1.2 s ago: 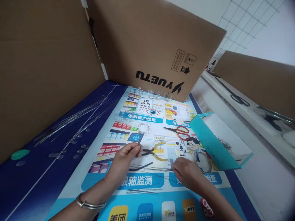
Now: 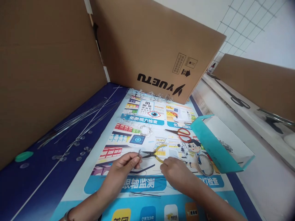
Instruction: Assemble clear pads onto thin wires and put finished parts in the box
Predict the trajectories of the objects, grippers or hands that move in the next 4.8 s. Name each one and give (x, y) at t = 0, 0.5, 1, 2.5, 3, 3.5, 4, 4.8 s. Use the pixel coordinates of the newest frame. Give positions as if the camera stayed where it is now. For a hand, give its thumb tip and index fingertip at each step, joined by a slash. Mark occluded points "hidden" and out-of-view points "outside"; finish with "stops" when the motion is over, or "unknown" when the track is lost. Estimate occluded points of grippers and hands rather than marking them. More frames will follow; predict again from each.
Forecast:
small bundle of thin wires: (139, 155) (135, 154) (135, 153) (133, 154) (132, 155) (132, 158) (131, 153) (123, 146)
left hand: (139, 157)/(141, 159) (135, 157)/(138, 158) (135, 156)/(138, 156) (134, 155)/(137, 160) (135, 156)/(135, 161) (135, 157)/(132, 163) (132, 154)/(133, 157) (123, 148)/(124, 149)
right hand: (167, 171)/(166, 173) (162, 169)/(161, 168) (164, 157)/(163, 154) (136, 154)/(137, 157) (137, 155)/(134, 156) (135, 157)/(131, 158) (152, 184)/(151, 186) (150, 196)/(149, 194)

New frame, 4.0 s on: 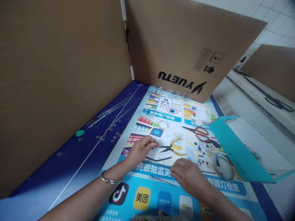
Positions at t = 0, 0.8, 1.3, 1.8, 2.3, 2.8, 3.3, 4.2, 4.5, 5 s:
small bundle of thin wires: (155, 142) (149, 135) (153, 138) (160, 144) (164, 151) (163, 148) (159, 148) (149, 136) stops
left hand: (155, 143)/(156, 146) (149, 136)/(150, 138) (156, 140)/(157, 145) (161, 147)/(162, 153) (161, 153)/(161, 157) (160, 153)/(161, 157) (159, 152)/(158, 155) (145, 133)/(147, 135) stops
right hand: (172, 172)/(170, 174) (168, 184)/(167, 181) unknown

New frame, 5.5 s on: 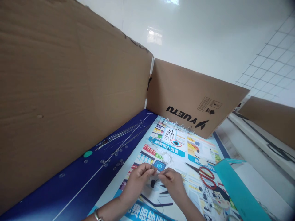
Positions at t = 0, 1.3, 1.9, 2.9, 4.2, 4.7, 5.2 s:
small bundle of thin wires: (156, 172) (167, 183) (170, 185) (171, 188) (168, 186) (166, 184) (166, 180)
left hand: (153, 169)/(155, 171) (164, 192)/(162, 195) (165, 197)/(161, 198) (166, 200)/(160, 200) (166, 189)/(162, 192) (166, 191)/(163, 196) (164, 186)/(161, 191)
right hand: (160, 175)/(161, 183) (176, 175)/(172, 174) (178, 173)/(175, 176) (177, 176)/(176, 178) (176, 174)/(173, 169) stops

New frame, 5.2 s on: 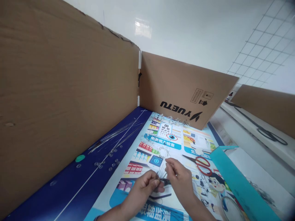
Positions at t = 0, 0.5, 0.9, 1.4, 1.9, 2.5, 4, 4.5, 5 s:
small bundle of thin wires: (160, 174) (161, 175) (163, 176) (155, 174) (155, 175) (156, 174) (150, 171) (149, 172) (147, 174)
single thin wire: hidden hidden (167, 167) (171, 204) outside outside hidden hidden hidden
left hand: (159, 179)/(156, 184) (160, 181)/(157, 185) (160, 183)/(158, 187) (156, 178)/(157, 181) (156, 179)/(157, 181) (157, 178)/(157, 179) (155, 174)/(158, 175) (154, 175)/(156, 178) (151, 179)/(152, 179)
right hand: (169, 165)/(166, 161) (168, 165)/(164, 161) (173, 161)/(169, 156) (178, 190)/(174, 185) outside/(173, 220) outside (153, 171)/(150, 170) (153, 171)/(149, 173) (151, 178)/(147, 175)

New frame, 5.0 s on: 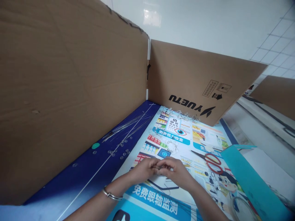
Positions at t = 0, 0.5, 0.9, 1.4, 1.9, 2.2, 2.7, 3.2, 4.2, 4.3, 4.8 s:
left hand: (160, 171)/(161, 172) (163, 172)/(166, 167) (159, 169)/(159, 170) (156, 176)/(157, 175) (154, 173)/(154, 175) (156, 174)/(155, 176) (156, 176)/(155, 175) (158, 175)/(159, 171) (156, 174)/(159, 172) (156, 175)/(159, 172) (160, 172)/(163, 170)
right hand: (160, 170)/(157, 167) (158, 170)/(156, 171) (159, 168)/(157, 170) (158, 171)/(155, 173) (158, 172)/(156, 171) (158, 172)/(156, 174) (157, 172)/(156, 175) (158, 172)/(157, 175) (157, 173)/(156, 176) (157, 172)/(157, 176) (160, 169)/(158, 173)

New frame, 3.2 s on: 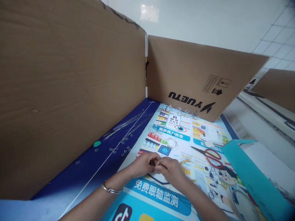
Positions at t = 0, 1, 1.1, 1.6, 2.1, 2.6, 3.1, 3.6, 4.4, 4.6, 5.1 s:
small bundle of thin wires: (155, 164) (154, 166) (154, 165) (157, 163) (159, 167) (161, 166) (159, 169) (163, 163) (164, 163) (165, 164) (162, 168)
left hand: (158, 170)/(159, 166) (156, 169)/(159, 167) (156, 170)/(159, 167) (160, 167)/(163, 165) (163, 166)/(163, 170) (165, 165)/(166, 171) (161, 161)/(165, 167) (165, 168)/(166, 171) (163, 167)/(163, 176) (164, 169)/(165, 175) (166, 169)/(165, 174)
right hand: (158, 167)/(157, 170) (157, 168)/(157, 171) (158, 167)/(157, 171) (160, 164)/(158, 168) (161, 163)/(162, 167) (163, 160)/(166, 166) (164, 157)/(167, 163) (165, 157)/(168, 164) (168, 157)/(170, 164) (167, 158)/(170, 165) (163, 164)/(167, 171)

